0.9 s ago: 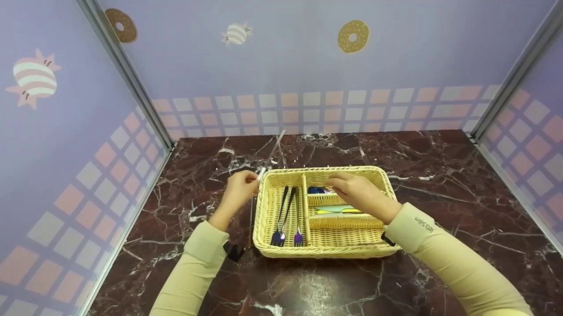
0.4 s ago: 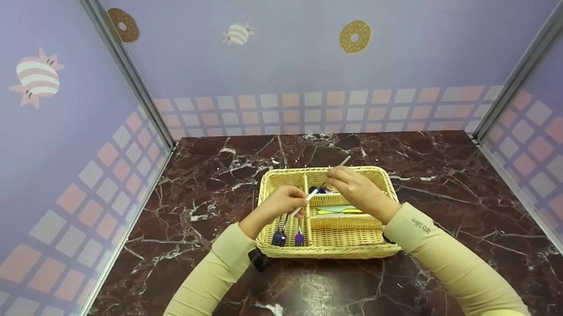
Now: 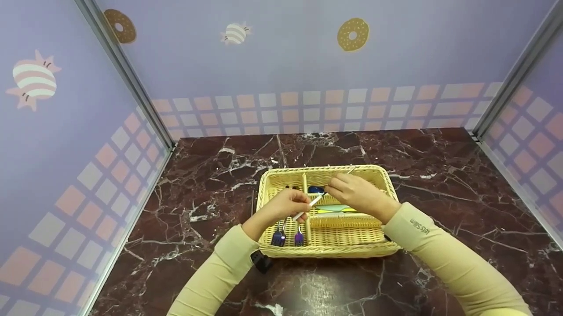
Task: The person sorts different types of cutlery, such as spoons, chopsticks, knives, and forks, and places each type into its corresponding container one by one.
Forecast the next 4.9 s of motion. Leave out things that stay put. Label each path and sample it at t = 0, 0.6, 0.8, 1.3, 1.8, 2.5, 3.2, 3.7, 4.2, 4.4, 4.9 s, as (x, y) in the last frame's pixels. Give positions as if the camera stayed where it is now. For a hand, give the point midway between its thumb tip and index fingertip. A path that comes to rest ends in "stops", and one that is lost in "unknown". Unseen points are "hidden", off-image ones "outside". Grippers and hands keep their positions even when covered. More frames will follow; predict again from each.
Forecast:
metal chopstick with white handle: (324, 193) (335, 207) (342, 221) (345, 236) (346, 238) stops
metal chopstick with pink handle: (252, 204) (252, 204) (252, 204) (252, 204) (252, 204) (252, 204) (249, 215) (242, 219) (232, 206) (236, 196) (289, 183)
left hand: (308, 206) (277, 183) (257, 184) (240, 193) (238, 198) (244, 224) (245, 230) (239, 230) (231, 216) (236, 208) (274, 207)
right hand: (326, 185) (342, 205) (352, 219) (354, 226) unknown

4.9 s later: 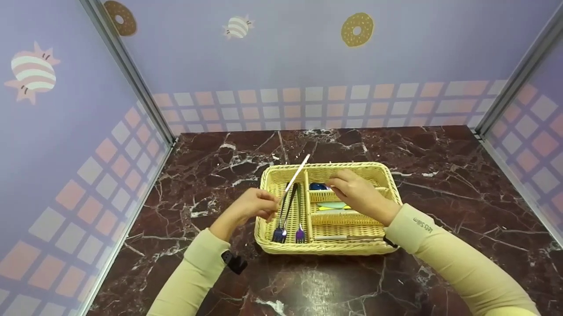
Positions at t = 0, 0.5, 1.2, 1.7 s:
metal chopstick with pink handle: (293, 180) (319, 192) (325, 195) (331, 203)
left hand: (276, 203) (287, 202) (298, 195) (283, 184)
right hand: (326, 183) (320, 186) (325, 194) (337, 202)

